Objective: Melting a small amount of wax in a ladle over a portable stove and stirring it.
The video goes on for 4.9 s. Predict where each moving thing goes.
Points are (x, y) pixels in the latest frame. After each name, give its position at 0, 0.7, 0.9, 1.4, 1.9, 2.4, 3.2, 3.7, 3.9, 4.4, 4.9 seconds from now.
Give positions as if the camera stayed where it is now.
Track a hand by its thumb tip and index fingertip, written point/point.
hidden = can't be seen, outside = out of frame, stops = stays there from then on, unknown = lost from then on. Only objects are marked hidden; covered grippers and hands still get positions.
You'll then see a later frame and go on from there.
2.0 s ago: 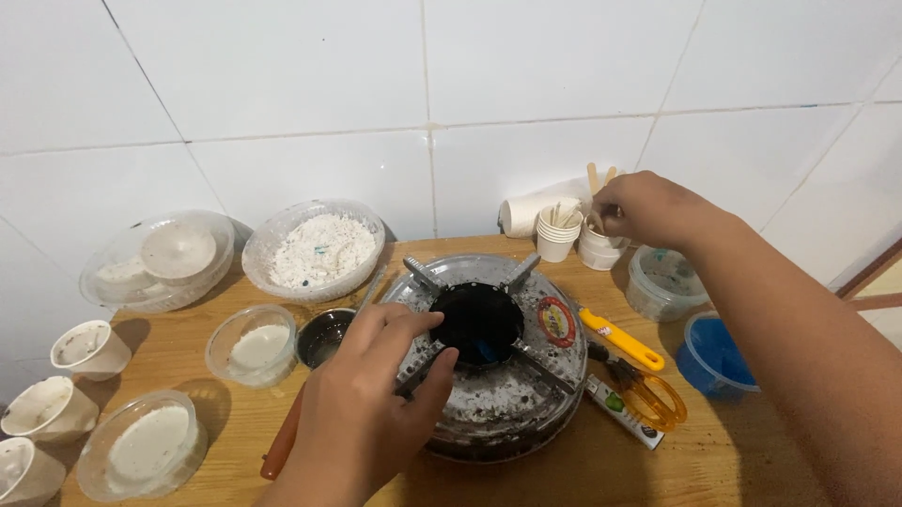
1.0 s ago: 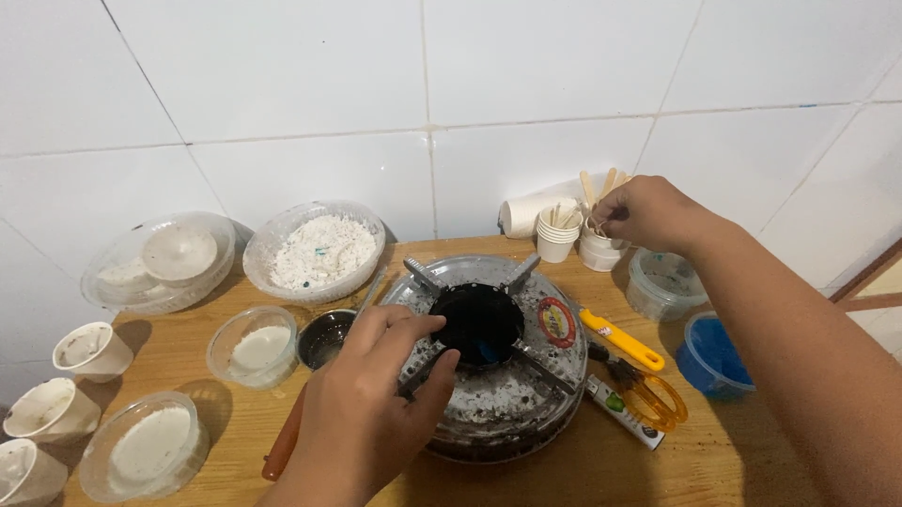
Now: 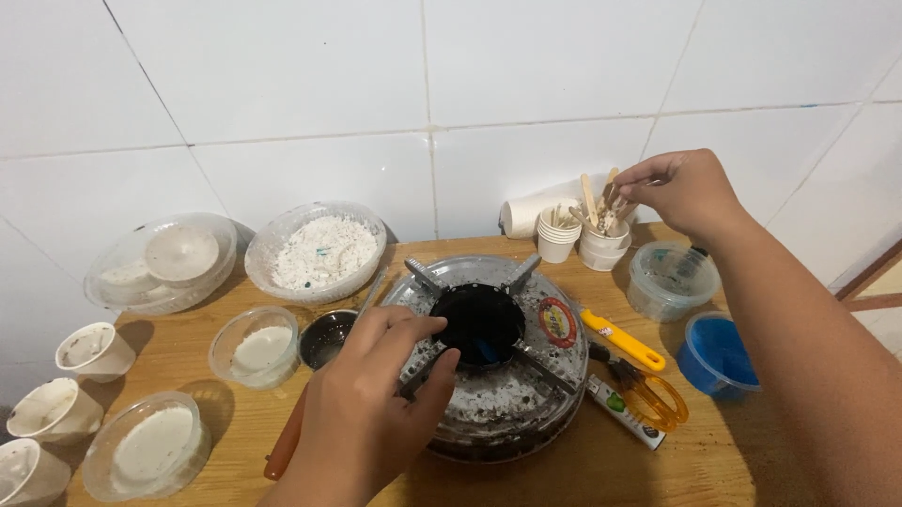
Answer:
short white wick string: (609, 201) (557, 236) (482, 341) (475, 345) (471, 343) (479, 345) (461, 305) (460, 302) (445, 295) (436, 284) (455, 297)
orange-handled scissors: (636, 386) (636, 386) (636, 386) (636, 386) (636, 386) (636, 386) (636, 386) (632, 361) (708, 331) (570, 411) (559, 427)
left hand: (451, 355)/(443, 322) (459, 363)/(444, 327) (477, 375)/(445, 321) (445, 354)/(450, 345) (446, 363)/(451, 351) (449, 364)/(451, 351) (421, 338)/(434, 321) (436, 345)/(431, 328) (422, 338)/(415, 327) (405, 332)/(394, 317) (426, 343)/(416, 330)
right hand: (621, 191)/(617, 185) (567, 216)/(560, 210) (483, 315)/(482, 306) (507, 343)/(514, 346) (493, 327)/(511, 318) (502, 324)/(512, 320) (621, 381)/(671, 378) (676, 378)/(684, 383) (714, 356)/(723, 330) (607, 462)/(566, 405) (576, 476)/(544, 424)

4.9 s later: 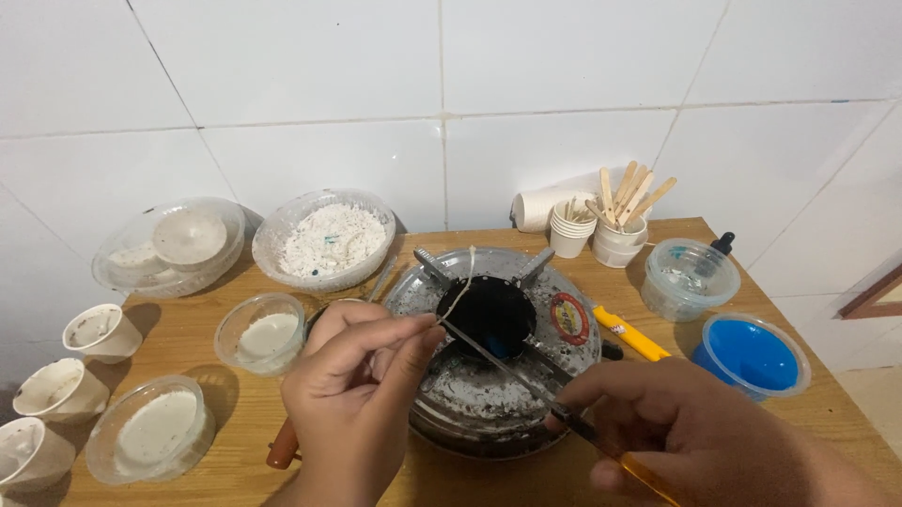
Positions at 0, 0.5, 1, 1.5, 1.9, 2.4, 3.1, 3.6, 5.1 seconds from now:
short white wick string: (465, 287) (456, 282) (514, 231) (474, 169) (462, 201) (443, 176) (595, 264) (594, 279) (509, 228)
orange-handled scissors: (582, 428) (572, 422) (544, 399) (394, 309) (365, 308) (361, 303) (454, 356) (465, 363) (380, 326)
white and green lighter: (635, 414) (635, 414) (635, 414) (635, 414) (635, 414) (669, 420) (643, 323) (640, 334) (705, 298)
left hand: (434, 334)/(424, 320) (433, 331)/(415, 292) (549, 439)/(548, 348) (358, 343)/(393, 284) (303, 337)/(339, 358) (300, 334)/(337, 368) (360, 384)/(407, 418) (384, 386)/(421, 426) (278, 347)/(343, 386)
right hand: (585, 477)/(553, 422) (574, 463)/(542, 413) (561, 460)/(523, 379) (641, 342)/(670, 373) (605, 361)/(622, 348) (652, 433)/(668, 422) (636, 262)/(643, 363) (641, 278)/(644, 359) (723, 249)/(677, 323)

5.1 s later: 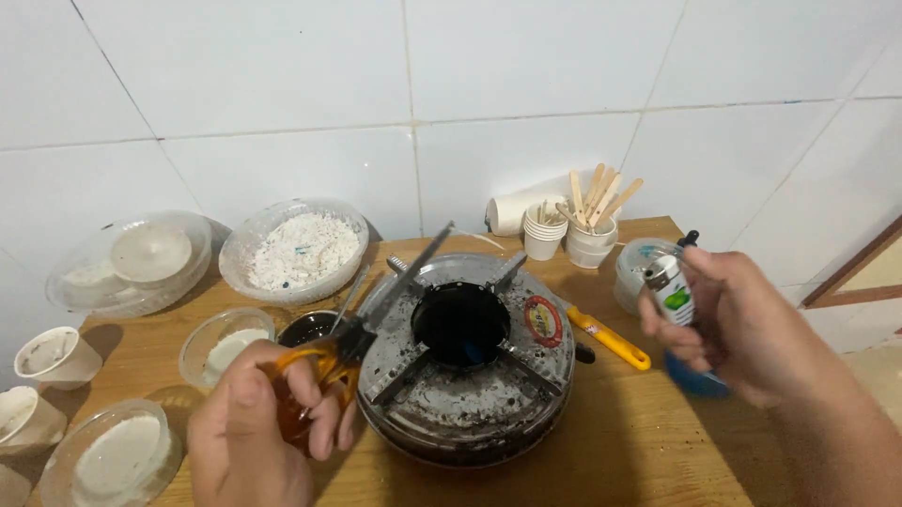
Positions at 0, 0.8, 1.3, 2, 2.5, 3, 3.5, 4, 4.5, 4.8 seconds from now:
short white wick string: (479, 237) (543, 271) (537, 263) (521, 256) (461, 282) (464, 286) (567, 278) (556, 270) (541, 260) (521, 245)
orange-handled scissors: (350, 342) (402, 369) (393, 366) (384, 358) (370, 355) (376, 358) (411, 366) (408, 363) (396, 355) (381, 341)
white and green lighter: (674, 299) (604, 343) (599, 346) (610, 328) (662, 345) (642, 355) (624, 334) (609, 343) (598, 344) (605, 334)
left hand: (242, 370)/(315, 405) (311, 390)/(364, 426) (298, 390)/(357, 424) (289, 384)/(349, 420) (344, 394)/(364, 408) (348, 393)/(365, 411) (298, 399)/(359, 428) (308, 385)/(362, 417) (293, 384)/(348, 414) (270, 372)/(334, 403)
right hand: (689, 250)/(649, 324) (587, 299)/(609, 371) (586, 301)/(604, 374) (611, 266)/(619, 361) (646, 284)/(626, 253) (614, 306)/(654, 371) (619, 289)/(630, 361) (594, 304)/(614, 372) (590, 305)/(608, 375) (593, 289)/(610, 367)

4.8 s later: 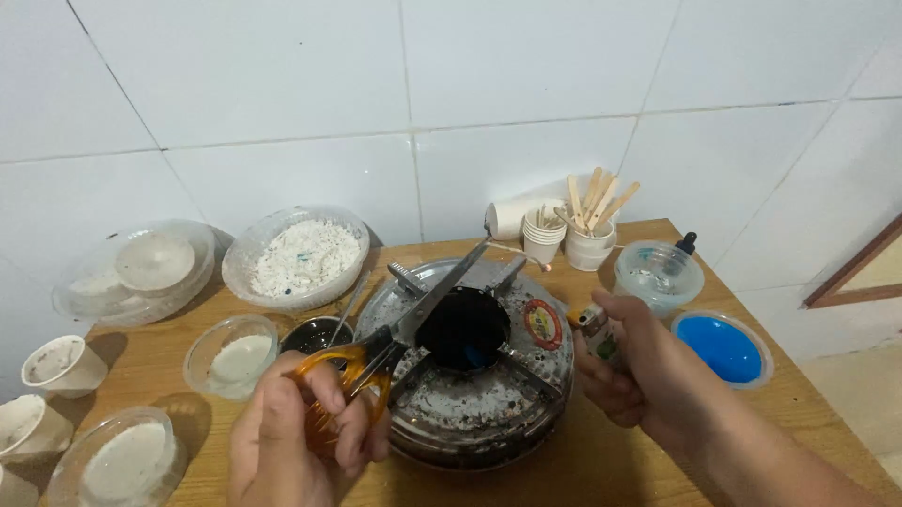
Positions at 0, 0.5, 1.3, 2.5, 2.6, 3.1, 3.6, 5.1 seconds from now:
short white wick string: (517, 251) (500, 250) (489, 249) (457, 264) (457, 268) (463, 279) (460, 302) (534, 305)
orange-handled scissors: (381, 348) (371, 346) (367, 341) (347, 340) (348, 342) (362, 347) (387, 362) (328, 381)
white and green lighter: (603, 338) (611, 324) (611, 322) (614, 319) (615, 319) (618, 317) (620, 317) (638, 303)
left hand: (271, 380)/(334, 409) (271, 371)/(328, 403) (270, 365)/(324, 399) (262, 344)/(308, 392) (270, 348)/(313, 395) (297, 361)/(337, 411) (369, 389)/(381, 419) (177, 406)/(257, 445)
right hand: (591, 293)/(609, 371) (627, 262)/(618, 359) (625, 262)/(615, 357) (630, 258)/(616, 356) (632, 260)/(618, 355) (635, 257)/(623, 353) (637, 255)/(623, 352) (653, 252)/(636, 338)

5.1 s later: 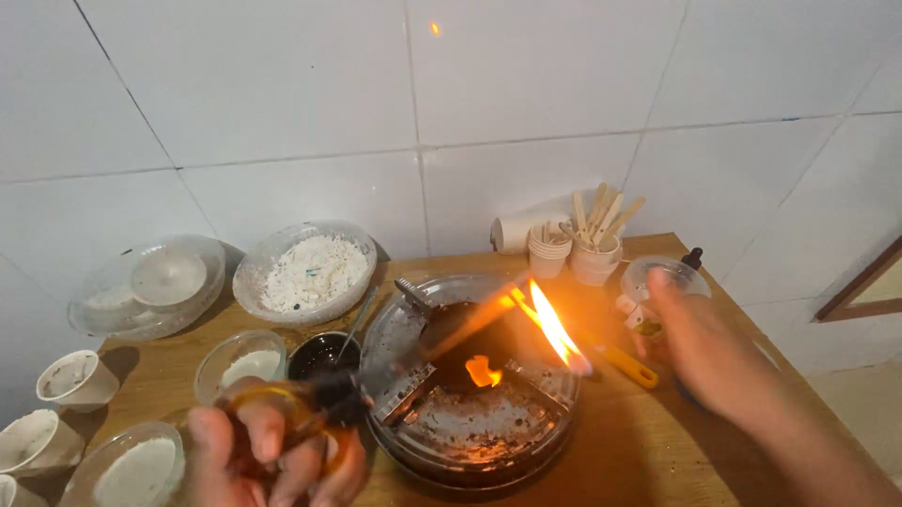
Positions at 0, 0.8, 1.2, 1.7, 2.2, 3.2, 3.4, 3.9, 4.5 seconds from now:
short white wick string: (540, 321) (546, 305) (514, 248) hidden hidden (634, 173) (614, 228) hidden hidden
orange-handled scissors: (338, 396) (354, 390) (383, 378) (490, 388) (578, 332) (715, 239) (712, 254) (679, 298) (641, 283)
white and green lighter: (644, 318) (614, 373) (617, 413) stops
left hand: (193, 421)/(269, 460) (220, 394)/(291, 446) (283, 480)/(370, 433) outside/(528, 469) (590, 425)/(602, 351) (375, 392)/(378, 359) (307, 385)/(314, 365) (337, 410)/(343, 400) (341, 419)/(350, 411)
right hand: (659, 267)/(643, 353) (625, 389)/(615, 359) (603, 381)/(642, 390) (541, 439)/(499, 391) (578, 360)/(545, 323) (720, 250)/(693, 249) (712, 262)/(716, 281) (695, 319)/(680, 302) (664, 286)/(654, 279)

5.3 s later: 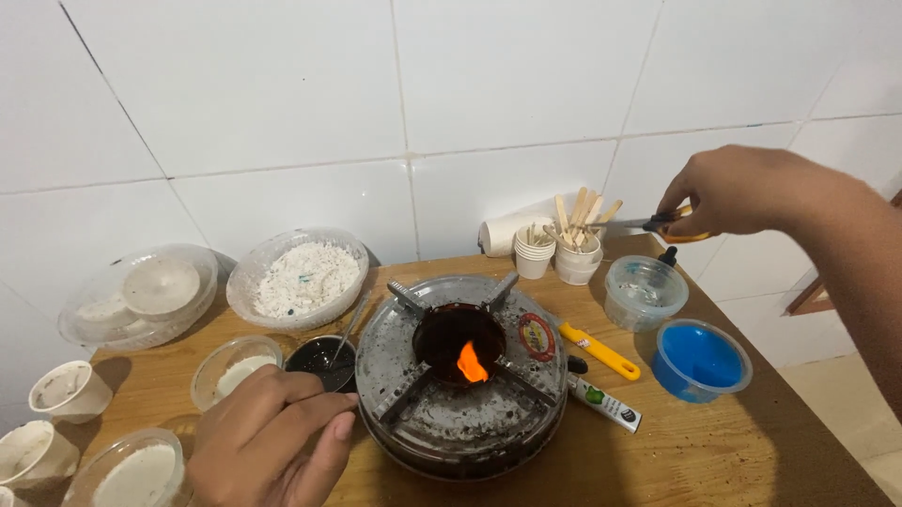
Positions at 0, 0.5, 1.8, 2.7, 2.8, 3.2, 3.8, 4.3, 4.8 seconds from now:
orange-handled scissors: (658, 223) (668, 231) (638, 415) (638, 415) (638, 415) (638, 415) (638, 415) hidden hidden
metal ladle with wooden handle: (321, 365) (321, 365) (312, 372) (308, 375) (307, 374) (310, 369) (333, 333) (442, 325) (450, 335)
small metal spoon: (351, 325) (351, 325) (351, 325) (335, 334) (332, 333) (338, 327) (376, 278) (488, 294) (495, 308)
left hand: (348, 409)/(352, 401) (351, 407)/(354, 400) (313, 439)/(268, 437) (248, 460)/(267, 451) (242, 462)/(263, 452) (246, 459)/(259, 442) (298, 414)/(261, 411) (394, 388)/(370, 383) (406, 387)/(384, 393)
right hand: (661, 235)/(663, 229) (672, 241)/(674, 235) (569, 372)/(594, 373) (571, 343)/(545, 335) (569, 341)/(546, 335) (569, 340)/(547, 336) (580, 344)/(547, 329) (570, 356)/(537, 324) (565, 356)/(537, 326)

